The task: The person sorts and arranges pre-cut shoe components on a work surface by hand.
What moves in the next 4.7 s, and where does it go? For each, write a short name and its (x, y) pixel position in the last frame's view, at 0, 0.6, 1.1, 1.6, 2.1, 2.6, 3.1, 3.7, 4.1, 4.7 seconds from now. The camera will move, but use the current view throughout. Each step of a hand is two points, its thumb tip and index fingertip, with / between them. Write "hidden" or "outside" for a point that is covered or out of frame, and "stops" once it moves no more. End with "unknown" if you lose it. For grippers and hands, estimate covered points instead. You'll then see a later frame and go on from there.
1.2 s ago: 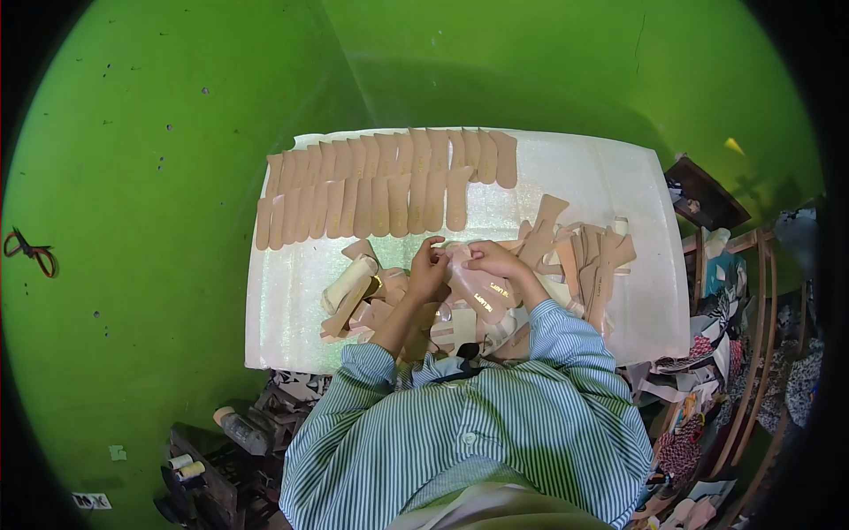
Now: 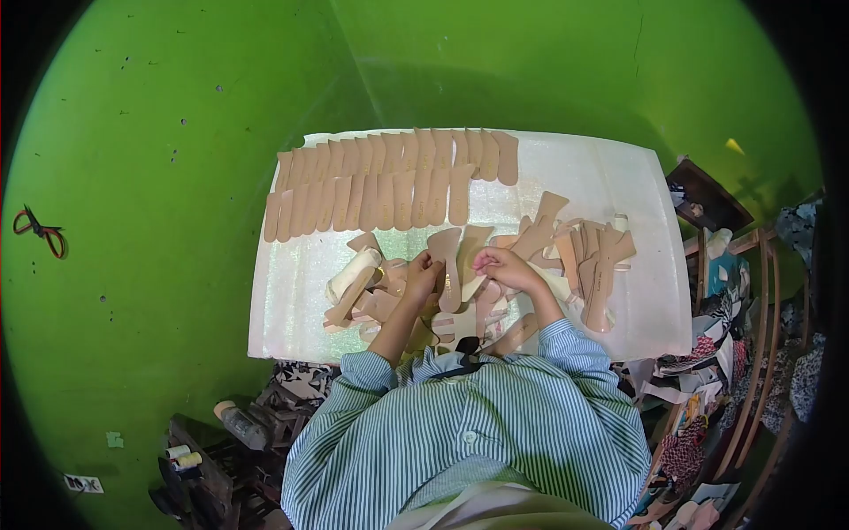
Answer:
tan insole piece with gold logo: (447, 269) (458, 257) (476, 188) stops
tan insole piece with gold logo: (472, 252) (472, 252) (472, 252) (472, 252) (476, 250) (469, 244) (474, 224) (510, 187) (494, 192) (496, 191)
tan insole piece with cream backing: hidden hidden (488, 271) (488, 271) (488, 271) (488, 271) (488, 271) (486, 260) (483, 257) (483, 210)
left hand: (442, 259)/(444, 252) (450, 249)/(448, 243) (468, 275)/(460, 260) (472, 276)/(461, 262) (472, 280)/(462, 262) (462, 265)/(457, 255) (472, 266)/(463, 252) (477, 289)/(476, 277) (469, 281)/(467, 268) (436, 243)/(435, 232)
right hand: (484, 271)/(474, 265) (469, 263)/(469, 263) (482, 200)/(486, 200) (481, 207)/(487, 209) (486, 208)/(490, 211) (494, 222)/(494, 232) (476, 240)/(476, 240) (510, 200)/(510, 203) (501, 201)/(505, 199) (496, 233)/(496, 227)

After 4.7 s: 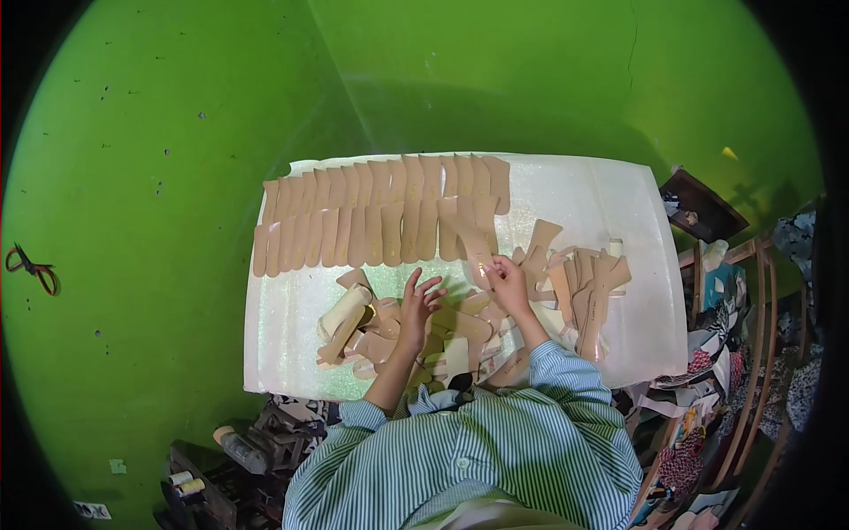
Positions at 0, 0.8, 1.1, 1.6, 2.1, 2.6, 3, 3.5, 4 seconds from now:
tan insole piece with cream backing: (474, 250) (516, 174) (518, 182) stops
tan insole piece with gold logo: (537, 250) (537, 250) (536, 252) (533, 254) (522, 263) (528, 239) (483, 277) (504, 226) (505, 226)
left hand: (425, 288)/(424, 273) (453, 348)/(446, 314) (453, 345)/(447, 314) (455, 333)/(447, 312) (455, 314)/(459, 302) (440, 312)/(445, 299) (453, 329)/(450, 308) (424, 301)/(407, 278) (424, 289)/(426, 286)
right hand: (487, 270)/(487, 263) (518, 193)/(521, 194) (520, 197)/(528, 193) (536, 239)/(555, 223) (519, 275)/(525, 262) (527, 238)/(533, 227) (485, 272)/(489, 266) (500, 223)/(512, 223) (487, 266)/(484, 256)

